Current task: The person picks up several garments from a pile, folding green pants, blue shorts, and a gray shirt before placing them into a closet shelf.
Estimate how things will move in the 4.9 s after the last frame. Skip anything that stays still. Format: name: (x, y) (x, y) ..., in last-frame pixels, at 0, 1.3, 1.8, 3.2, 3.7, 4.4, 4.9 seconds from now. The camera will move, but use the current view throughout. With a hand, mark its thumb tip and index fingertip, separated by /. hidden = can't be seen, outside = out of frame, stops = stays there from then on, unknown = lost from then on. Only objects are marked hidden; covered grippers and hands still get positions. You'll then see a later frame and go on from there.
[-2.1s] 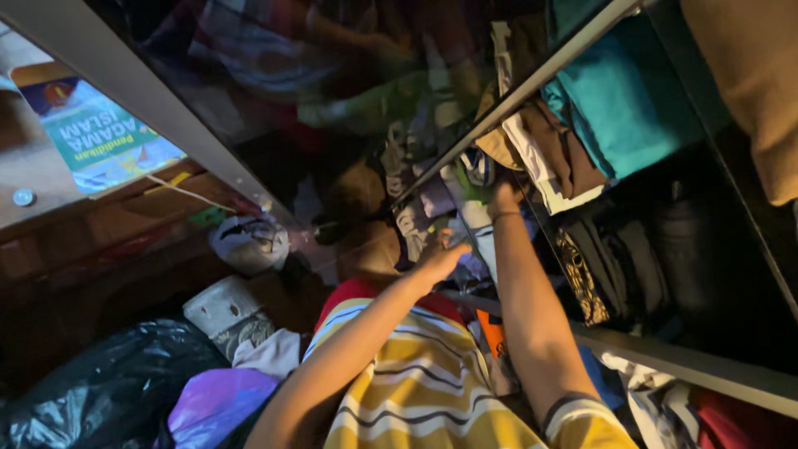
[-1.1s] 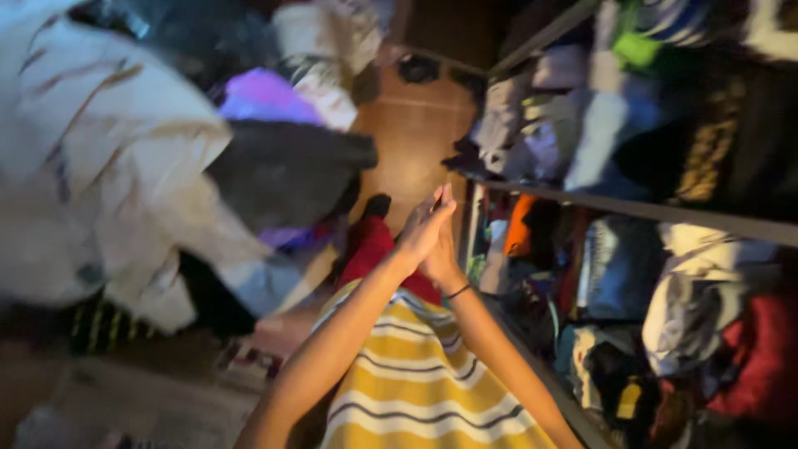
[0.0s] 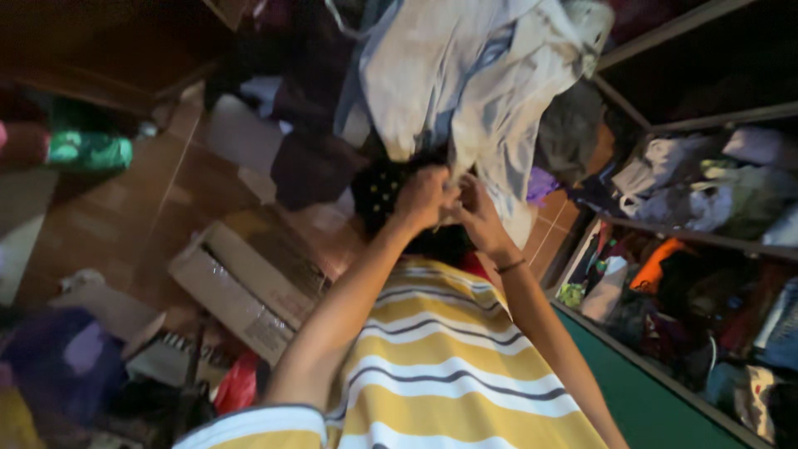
dark green drawstring pants: (354, 110) (354, 110) (437, 89) (540, 298) (507, 367) outside (591, 436)
light gray garment: (474, 87) (584, 172) (573, 166) (462, 99) (456, 120) stops
left hand: (455, 192)/(445, 187) (589, 250)/(577, 226) (444, 163)/(440, 135) (412, 434)/(471, 441) (564, 381)/(584, 349) (490, 190)/(467, 151) (580, 413)/(593, 367)
right hand: (451, 205)/(459, 178) (558, 233)/(548, 192) (586, 209)/(565, 165) (473, 222)/(458, 201) (555, 330)/(545, 290) (588, 351)/(586, 316) (595, 372)/(602, 341)

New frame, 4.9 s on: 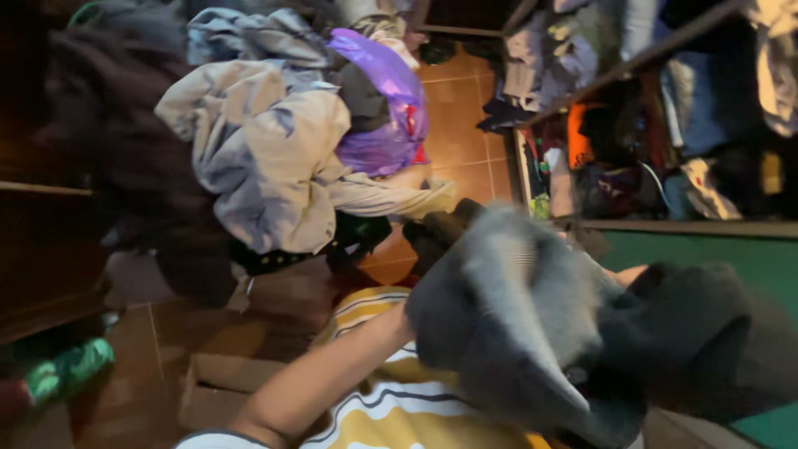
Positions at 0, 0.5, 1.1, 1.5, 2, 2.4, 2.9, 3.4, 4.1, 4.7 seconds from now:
dark green drawstring pants: (549, 324) (554, 295) (514, 311) (487, 266) (455, 280) (451, 278) (442, 255) (517, 242) (681, 93) (612, 215)
left hand: (495, 316)/(498, 267) (487, 281)/(497, 231) (494, 333)/(527, 321) (424, 278)/(426, 245) (483, 316)/(492, 300) (445, 305)/(446, 290) (384, 226)/(343, 210) (412, 257)/(383, 231) (663, 145)/(635, 140) (581, 212)/(615, 112)
right hand: (498, 270)/(498, 239) (546, 303)/(550, 274) (502, 314)/(506, 280) (519, 292)/(551, 298) (471, 291)/(460, 285) (477, 266)/(476, 257) (558, 280)/(565, 259) (621, 260)/(644, 251) (671, 132)/(680, 108) (611, 237)/(640, 198)

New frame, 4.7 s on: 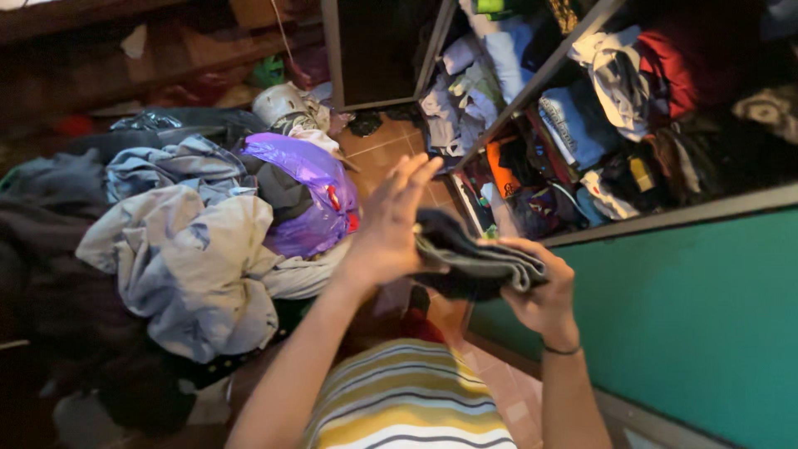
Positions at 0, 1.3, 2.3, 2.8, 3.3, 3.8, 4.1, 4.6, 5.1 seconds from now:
dark green drawstring pants: (474, 259) (500, 237) (470, 350) (460, 379) (448, 366) (451, 362) (442, 347) (442, 356) (438, 331)
left hand: (448, 262)/(439, 180) (445, 243)/(441, 206) (467, 384)/(477, 373) (459, 386)/(463, 374) (377, 353)/(373, 334) (479, 386)/(485, 359) (471, 379)/(465, 361) (382, 424)/(406, 354) (393, 321)/(376, 326)
right hand: (496, 273)/(505, 234) (525, 263)/(559, 241) (517, 304)/(527, 295) (442, 332)/(434, 306) (432, 328)/(437, 340) (423, 337)/(428, 353) (447, 352)/(434, 333) (522, 421)/(464, 346) (476, 358)/(472, 323)

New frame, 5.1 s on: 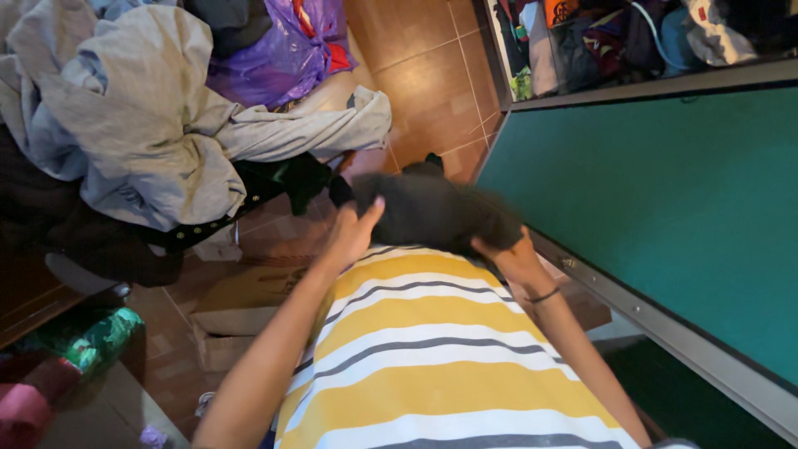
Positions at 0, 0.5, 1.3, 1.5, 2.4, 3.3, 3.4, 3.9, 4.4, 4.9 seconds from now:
dark green drawstring pants: (434, 215) (405, 226) (393, 237) (391, 231) (473, 133) (507, 188) (503, 190) (483, 165) (538, 130) outside
left hand: (381, 201)/(363, 203) (374, 218)/(365, 217) (388, 230)/(389, 223) (359, 202)/(355, 197) (459, 196)/(417, 113) (498, 212)/(412, 117) (502, 216)/(434, 121) (452, 203)/(468, 149) (520, 154)/(512, 98) outside
right hand: (474, 248)/(475, 209) (456, 209)/(478, 169) (418, 279)/(387, 220) (429, 252)/(398, 214) (545, 145)/(524, 89) (551, 188)/(526, 141) (544, 199)/(519, 160) (548, 198)/(525, 126) (553, 159)/(541, 118) (665, 4)/outside

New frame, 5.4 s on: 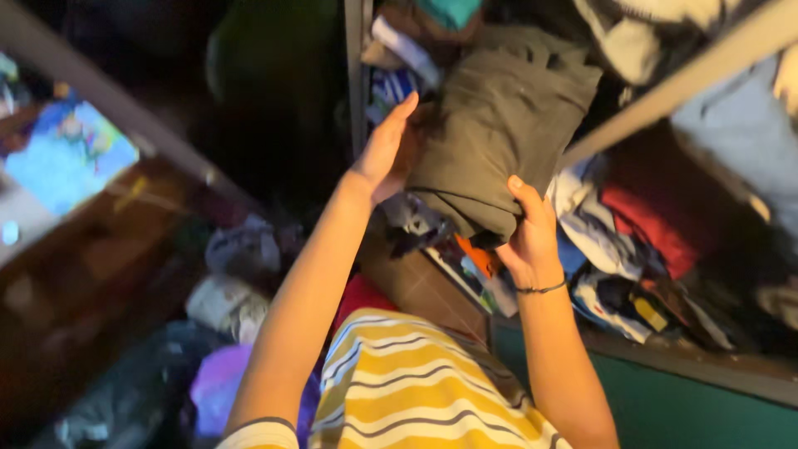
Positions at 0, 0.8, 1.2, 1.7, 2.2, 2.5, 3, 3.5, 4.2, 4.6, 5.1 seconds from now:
dark green drawstring pants: (505, 131) (518, 96) (525, 87) (526, 85) (548, 68) (548, 68) (548, 68) (548, 68) hidden hidden hidden
left hand: (413, 101)/(443, 110) (501, 35)/(506, 15) (497, 72)/(506, 66) (503, 39)/(511, 22) (681, 169)/(711, 148) outside outside outside (503, 297)/(496, 259) (424, 413)/(392, 396) outside
right hand: (516, 185)/(501, 160) (543, 103)/(546, 93) (585, 72)/(576, 64) (599, 87)/(614, 89) (741, 174)/(760, 174) outside outside outside (506, 291)/(500, 256) (417, 425)/(392, 400) outside

